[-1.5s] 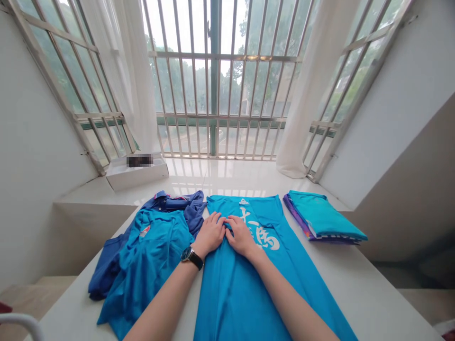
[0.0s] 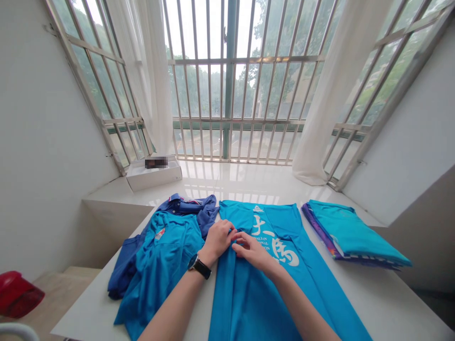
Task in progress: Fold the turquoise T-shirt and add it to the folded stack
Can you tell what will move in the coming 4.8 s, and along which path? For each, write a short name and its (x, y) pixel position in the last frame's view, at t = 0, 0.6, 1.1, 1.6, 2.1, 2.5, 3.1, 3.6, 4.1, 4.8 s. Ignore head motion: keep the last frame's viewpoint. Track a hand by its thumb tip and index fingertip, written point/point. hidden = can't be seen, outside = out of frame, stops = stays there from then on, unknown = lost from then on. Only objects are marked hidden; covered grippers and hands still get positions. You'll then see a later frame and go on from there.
left hand: (235, 230)/(234, 232) (232, 230)/(230, 233) (232, 230)/(230, 233) (232, 230)/(230, 232) (232, 234)/(230, 234) (234, 235)/(235, 233) (231, 232)/(235, 233) (232, 222)/(234, 224) (233, 211)/(232, 207) (229, 207)/(228, 208)
right hand: (230, 245)/(232, 241) (225, 252)/(228, 253) (223, 265)/(225, 271) (228, 292)/(225, 303) (240, 236)/(239, 236) (242, 239)/(241, 232) (241, 226)/(241, 222) (237, 235)/(240, 220) (237, 235)/(240, 220) (240, 230)/(241, 220)

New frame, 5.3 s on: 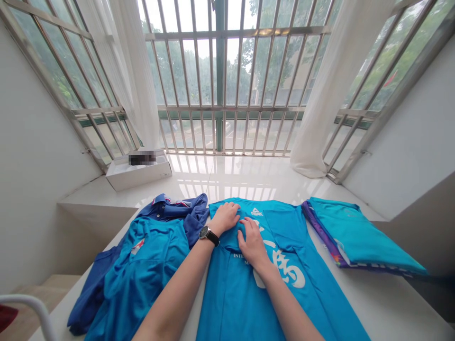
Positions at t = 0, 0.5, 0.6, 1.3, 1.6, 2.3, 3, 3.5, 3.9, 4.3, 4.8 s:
left hand: (239, 216)/(240, 210) (241, 216)/(243, 215) (242, 215)/(243, 215) (237, 204)/(241, 204) (238, 210)/(240, 209) (228, 208)/(232, 206) (227, 207)/(231, 205) (240, 215)/(239, 211) (241, 213)/(238, 211) (245, 212)/(246, 211) (243, 205)/(245, 206)

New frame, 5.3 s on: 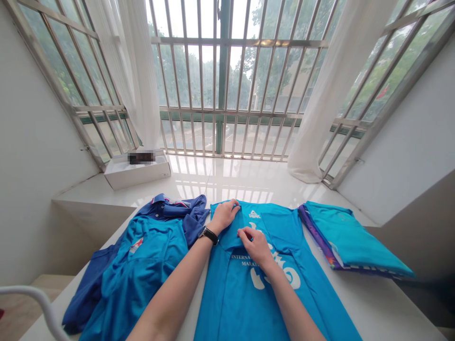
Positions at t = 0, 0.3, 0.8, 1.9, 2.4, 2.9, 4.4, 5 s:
turquoise T-shirt with white marathon print: (263, 280) (263, 281) (263, 281) (262, 282) (262, 281) (262, 279) (265, 290) (262, 293)
left hand: (239, 208)/(239, 206) (235, 213)/(237, 208) (233, 211)/(233, 205) (219, 211)/(217, 213) (220, 207)/(218, 207) (219, 206)/(218, 206) (230, 255)/(219, 233) (228, 254)/(215, 232)
right hand: (239, 230)/(238, 238) (241, 233)/(240, 239) (244, 234)/(242, 236) (243, 234)/(241, 236) (242, 234)/(241, 236) (241, 235)/(240, 238) (242, 235)/(240, 235) (272, 229)/(270, 224)

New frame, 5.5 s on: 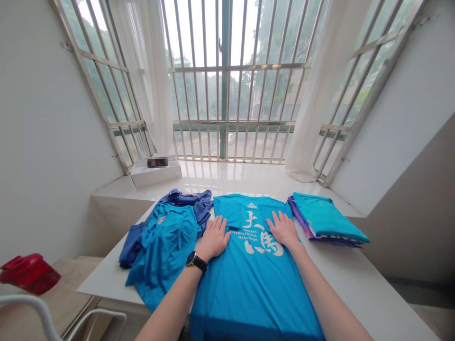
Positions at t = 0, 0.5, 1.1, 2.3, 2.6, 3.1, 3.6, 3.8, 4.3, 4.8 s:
left hand: (229, 232)/(226, 219) (227, 230)/(217, 219) (238, 214)/(233, 205) (237, 213)/(232, 204) (237, 213)/(232, 204) (238, 213)/(231, 204) (238, 211)/(232, 203) (238, 212)/(232, 204) (224, 228)/(227, 222) outside
right hand: (268, 219)/(275, 212) (269, 219)/(276, 212) (276, 217)/(277, 213) (273, 217)/(278, 211) (272, 218)/(280, 211) (269, 218)/(273, 210) (267, 217)/(272, 209) (266, 216)/(272, 209) (277, 210)/(273, 209) (349, 314)/(329, 302)

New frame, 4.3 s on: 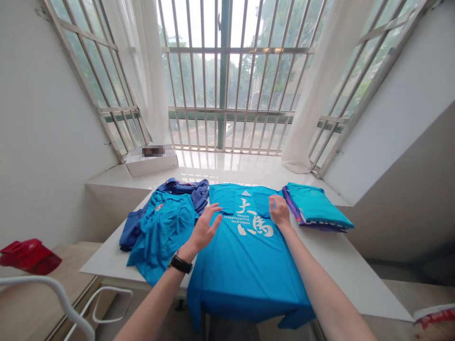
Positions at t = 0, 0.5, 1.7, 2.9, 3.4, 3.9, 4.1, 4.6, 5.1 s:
turquoise T-shirt with white marathon print: (248, 241) (248, 241) (248, 251) (249, 268) (249, 260) (249, 254) (248, 255) (247, 254) (248, 261)
left hand: (221, 214)/(223, 209) (153, 337)/(161, 326) (192, 340)/(205, 329) outside (187, 322)/(186, 321) (197, 293)/(196, 293) (205, 295)/(202, 297) outside outside
right hand: (271, 198)/(267, 197) (329, 286)/(313, 277) outside unknown

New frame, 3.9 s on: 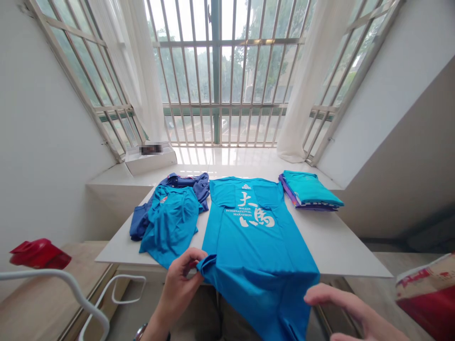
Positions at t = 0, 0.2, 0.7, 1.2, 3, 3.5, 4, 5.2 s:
left hand: (209, 265)/(208, 266) (216, 265)/(213, 268) (218, 325)/(216, 331) (212, 338)/outside (194, 300)/(204, 295) (219, 256)/(222, 255) (209, 260)/(213, 259) (219, 219)/(219, 208)
right hand: (327, 330)/(311, 299) (266, 287)/(262, 284) (224, 320)/(228, 327) (280, 323)/(278, 334) unknown

